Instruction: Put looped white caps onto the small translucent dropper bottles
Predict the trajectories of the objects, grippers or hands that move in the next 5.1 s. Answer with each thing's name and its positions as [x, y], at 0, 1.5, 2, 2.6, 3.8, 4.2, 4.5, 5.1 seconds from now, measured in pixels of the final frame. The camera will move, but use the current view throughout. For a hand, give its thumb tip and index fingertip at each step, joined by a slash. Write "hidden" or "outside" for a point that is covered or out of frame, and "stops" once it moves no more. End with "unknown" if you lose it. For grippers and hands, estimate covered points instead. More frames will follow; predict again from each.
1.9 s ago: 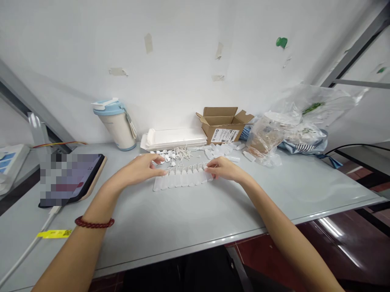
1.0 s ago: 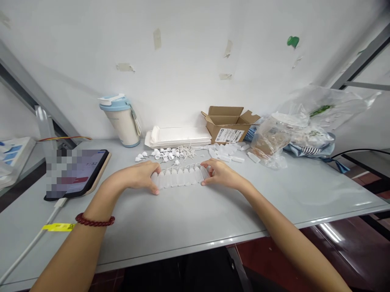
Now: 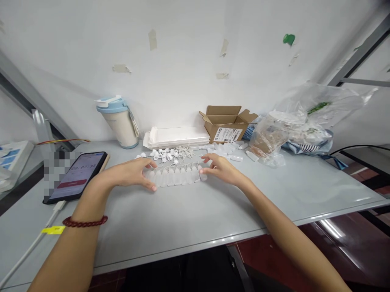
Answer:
translucent dropper bottle: hidden [198, 159] [198, 157] [197, 160] [198, 163] [202, 171] [202, 166] [208, 171]
looped white cap: hidden [185, 151] [186, 151] [189, 156] [193, 157] [200, 162] [203, 158] [206, 164]
left hand: [156, 185]/[156, 168] [186, 151]/[184, 152] [186, 148]/[186, 150] [191, 154]/[190, 158] [198, 161]/[197, 155] [197, 167]/[202, 153] [206, 170]/[208, 157] [210, 177]/[209, 164]
right hand: [199, 170]/[200, 159] [200, 161]/[204, 158] [200, 160]/[200, 157] [198, 164]/[197, 161] [196, 169]/[193, 157] [199, 162]/[198, 157] [202, 161]/[201, 160] [210, 165]/[210, 171]

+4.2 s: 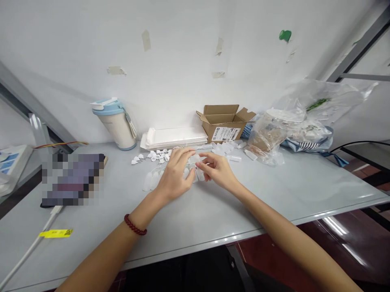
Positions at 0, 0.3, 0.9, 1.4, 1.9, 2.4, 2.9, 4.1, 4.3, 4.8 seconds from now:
translucent dropper bottle: hidden hidden hidden hidden hidden hidden [219, 155] [198, 162] stops
left hand: [194, 167]/[198, 153] [204, 170]/[205, 157] [208, 177]/[206, 164] [206, 177]/[205, 167] [163, 147]/[164, 144] [188, 162]/[192, 162] [183, 155]/[185, 150] [192, 167]/[199, 164] [194, 166]/[202, 163] [193, 166]/[196, 158]
right hand: [196, 162]/[195, 157] [198, 161]/[199, 160] [208, 165]/[207, 171] [207, 167]/[204, 171] [214, 158]/[211, 162] [220, 153]/[214, 151] [222, 158]/[219, 154] [197, 165]/[194, 158] [199, 160]/[199, 155] [196, 163]/[198, 159]

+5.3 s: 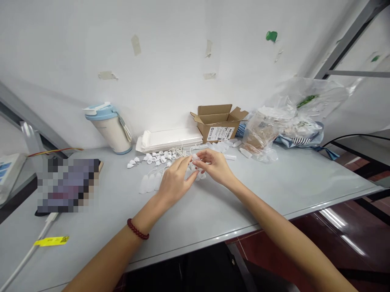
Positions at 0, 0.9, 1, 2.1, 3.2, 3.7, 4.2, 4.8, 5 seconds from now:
translucent dropper bottle: [195, 163] [205, 167] [206, 168] stops
translucent dropper bottle: hidden hidden hidden hidden [212, 149] [196, 159] stops
looped white cap: [193, 157] [203, 160] [204, 161] [203, 164] [203, 164] hidden hidden hidden hidden
looped white cap: hidden hidden hidden hidden [172, 148] [176, 150] [189, 153] [191, 153] [193, 151]
left hand: [195, 170]/[196, 157] [207, 173]/[205, 161] [209, 174]/[205, 162] [187, 155]/[189, 159] [169, 148]/[174, 149] [177, 150]/[178, 150] [191, 155]/[188, 152] stops
right hand: [192, 161]/[195, 158] [206, 161]/[207, 167] [207, 162]/[206, 167] [211, 160]/[208, 162] [213, 152]/[213, 151] [194, 162]/[194, 161] [194, 162]/[193, 155] stops

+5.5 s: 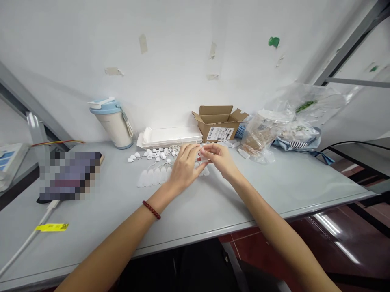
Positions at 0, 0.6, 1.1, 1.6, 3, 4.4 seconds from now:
translucent dropper bottle: [201, 155] [209, 164] [208, 166] [209, 167] [209, 167] hidden
translucent dropper bottle: hidden hidden hidden hidden [210, 148] [183, 156]
looped white cap: [200, 148] [208, 158] [208, 160] [206, 160] [206, 160] hidden
left hand: [205, 161]/[205, 150] [211, 172]/[210, 159] [211, 173]/[208, 163] [192, 149]/[190, 148] [167, 150]/[177, 143] [170, 151]/[176, 150]
right hand: [200, 150]/[201, 150] [211, 161]/[211, 166] [211, 162]/[210, 167] [211, 160]/[210, 165] [216, 152]/[212, 147] [188, 161]/[185, 157]

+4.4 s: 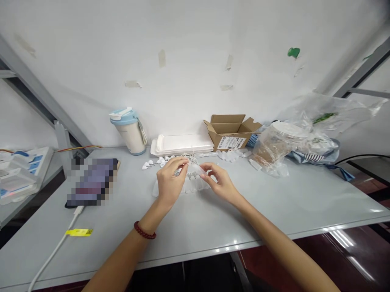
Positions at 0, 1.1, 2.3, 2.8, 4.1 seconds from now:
translucent dropper bottle: [197, 169] [201, 170] [205, 171] [206, 174] [225, 174]
looped white cap: [189, 163] [195, 165] [202, 166] [204, 164] [222, 168]
left hand: [186, 165]/[191, 163] [195, 169]/[196, 168] [199, 172]/[205, 170] [208, 182]/[208, 166] [228, 181]/[224, 169]
right hand: [202, 175]/[198, 170] [204, 176]/[198, 168] [204, 174]/[202, 167] [209, 171]/[203, 169] [223, 171]/[224, 174]

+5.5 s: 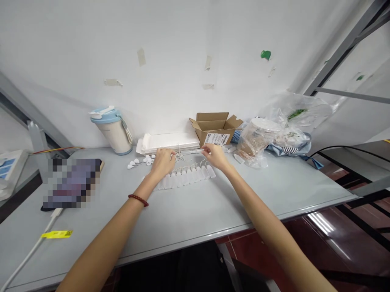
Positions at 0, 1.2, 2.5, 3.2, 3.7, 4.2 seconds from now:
translucent dropper bottle: hidden [192, 153] [178, 166] [164, 192] [145, 213] [143, 213]
looped white cap: hidden [172, 158] [174, 162] [162, 183] [146, 203] [146, 202]
left hand: [173, 157]/[177, 156] [171, 157]/[171, 160] [175, 163]/[175, 160] [162, 204]/[163, 185] [140, 223]/[147, 205] [138, 224]/[148, 203]
right hand: [203, 152]/[200, 151] [191, 154]/[193, 149] [176, 169]/[181, 168] [158, 190]/[162, 186] [151, 214]/[149, 209] [150, 220]/[143, 211]

